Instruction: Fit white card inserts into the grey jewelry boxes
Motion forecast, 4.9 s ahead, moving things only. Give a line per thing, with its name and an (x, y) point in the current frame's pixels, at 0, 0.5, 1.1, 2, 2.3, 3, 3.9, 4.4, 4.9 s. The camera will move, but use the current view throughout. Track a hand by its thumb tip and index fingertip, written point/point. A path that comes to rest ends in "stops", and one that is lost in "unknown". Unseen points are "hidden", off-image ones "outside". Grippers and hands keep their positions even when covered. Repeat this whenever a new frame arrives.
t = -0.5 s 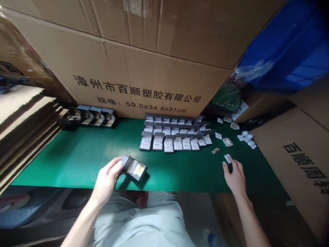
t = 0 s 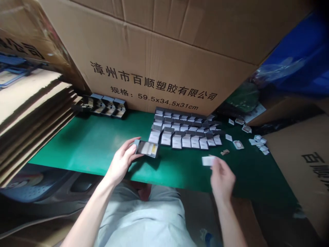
grey hinged jewelry box: (147, 148) (142, 144) (136, 146) (134, 145) (137, 143) (145, 147) (143, 148) stops
flat white card insert: (208, 161) (161, 137) (162, 136) (153, 144) (150, 150) (148, 152) (145, 149) (145, 151) (143, 152)
left hand: (136, 145)/(139, 139) (132, 146)/(134, 138) (133, 156)/(128, 140) (139, 159)/(124, 138) (139, 156)/(128, 138) (147, 156)/(143, 141) (147, 159)/(138, 144) stops
right hand: (215, 161)/(210, 159) (167, 131)/(164, 133) (167, 134)/(165, 133) (154, 146)/(156, 140) (156, 148)/(148, 147) (152, 154)/(144, 151) (148, 157)/(139, 152) (148, 155)/(143, 148) (146, 161)/(138, 152)

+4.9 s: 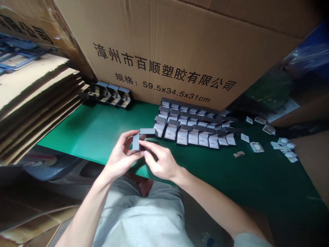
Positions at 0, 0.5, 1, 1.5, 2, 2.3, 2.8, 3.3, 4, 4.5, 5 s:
grey hinged jewelry box: (142, 139) (142, 140) (141, 138) (140, 136) (135, 138) (135, 138) (137, 138) stops
flat white card insert: (141, 143) (137, 142) (134, 141) (131, 140) (128, 140) (128, 138) (132, 139) stops
thick white slotted insert: (257, 147) (257, 147) (257, 147) (257, 147) (257, 147) (257, 147) (274, 142) (272, 140) (288, 141) hidden (164, 152)
left hand: (146, 153)/(137, 133) (147, 153)/(140, 136) (146, 150)/(139, 132) (138, 145)/(134, 130) (127, 136)/(131, 131) (128, 136)/(131, 130) (133, 135)/(134, 130) (133, 136)/(133, 130) (127, 136)/(134, 129) (134, 136)/(135, 130) (132, 137)/(134, 129)
right hand: (146, 153)/(137, 142) (145, 154)/(139, 141) (147, 151)/(138, 143) (155, 144)/(148, 145) (256, 134)/(248, 130) (256, 138)/(254, 135) (252, 138)/(256, 135) (254, 138)/(255, 139) (273, 137)/(268, 141) (261, 133)/(251, 138) (167, 158)/(164, 153)

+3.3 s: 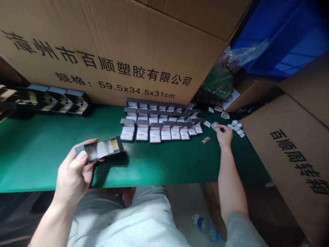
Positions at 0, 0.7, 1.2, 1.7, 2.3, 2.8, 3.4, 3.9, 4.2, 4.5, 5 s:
grey hinged jewelry box: (100, 150) (100, 150) (103, 148) (102, 150) (104, 151) (103, 150) (106, 147) (116, 151) (116, 152) (118, 152) (120, 154)
thick white slotted insert: (216, 126) (225, 125) hidden (137, 157) (138, 154) (133, 153) (127, 147) (125, 148) (126, 148) (127, 145) (127, 149)
left hand: (93, 148)/(94, 142) (86, 150)/(95, 140) (93, 149)/(97, 141) (91, 150)/(96, 140) (93, 150)/(98, 140) (92, 150)/(97, 140) (111, 157)/(100, 142) (120, 165)/(110, 147) (122, 166)/(116, 149) (122, 166)/(117, 148) (125, 167)/(121, 149)
right hand: (216, 126)/(217, 126) (228, 122)/(226, 126) (215, 121)/(211, 127) (137, 163)/(136, 158) (137, 156)/(138, 156) (142, 139)/(134, 153) (127, 152)/(130, 153) (124, 157)/(128, 155) (125, 156)/(130, 148) (130, 151)/(132, 144) (131, 152)/(126, 148)

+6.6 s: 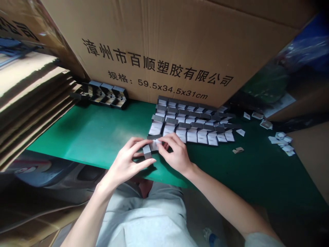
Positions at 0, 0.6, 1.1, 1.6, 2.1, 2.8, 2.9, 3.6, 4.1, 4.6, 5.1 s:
thick white slotted insert: (155, 144) (156, 145) (153, 148) (156, 152) (155, 152) (149, 153) (149, 153) (146, 153) (146, 154) stops
left hand: (154, 159)/(153, 144) (154, 159)/(153, 146) (143, 147)/(147, 138) (152, 156)/(148, 135) (151, 154)/(147, 134) (143, 153)/(147, 134) (144, 153)/(147, 133) (144, 150)/(148, 136) (145, 152)/(149, 136) (146, 158)/(148, 135) (148, 160)/(148, 136)
right hand: (161, 143)/(157, 143) (161, 143)/(158, 143) (153, 154)/(154, 146) (155, 152)/(151, 147) (154, 153)/(148, 149) (154, 155)/(149, 154) (154, 155)/(149, 154) (153, 156)/(148, 154) (152, 158)/(149, 157) (150, 161)/(148, 159) (148, 165)/(148, 155)

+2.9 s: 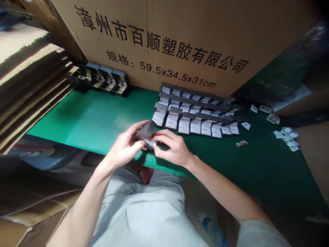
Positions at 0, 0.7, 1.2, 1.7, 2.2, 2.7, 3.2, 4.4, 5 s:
thick white slotted insert: (150, 142) (147, 142) (147, 143) (147, 144) (149, 145) (148, 141) (149, 142) (151, 147) (150, 150)
left hand: (145, 142)/(149, 122) (146, 138)/(149, 125) (147, 141)/(150, 125) (148, 147)/(150, 124) (150, 149)/(150, 124) (149, 146)/(148, 122) (146, 140)/(147, 123) (150, 139)/(148, 133) (150, 144)/(148, 140)
right hand: (156, 144)/(151, 143) (155, 145)/(149, 143) (153, 146)/(150, 146) (151, 149)/(149, 148) (149, 153)/(149, 144) (153, 139)/(155, 139) (152, 142)/(153, 144) (153, 139)/(154, 141) (151, 148)/(158, 146)

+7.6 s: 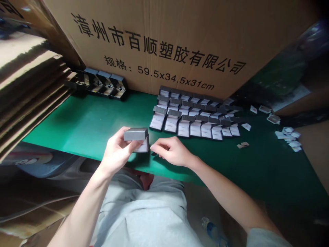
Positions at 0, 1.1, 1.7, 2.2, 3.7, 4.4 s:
grey hinged jewelry box: (137, 139) (128, 135) (149, 96) stops
thick white slotted insert: (140, 146) (128, 140) (149, 100) (151, 97) (149, 99) (149, 99)
grey hinged jewelry box: (79, 80) (79, 80) (79, 80) (79, 80) (65, 83) (115, 138)
left hand: (145, 138)/(136, 136) (127, 159)/(133, 145) (145, 112)/(151, 104) (148, 112)/(152, 102) (74, 106)/(76, 100) (121, 159)/(126, 147)

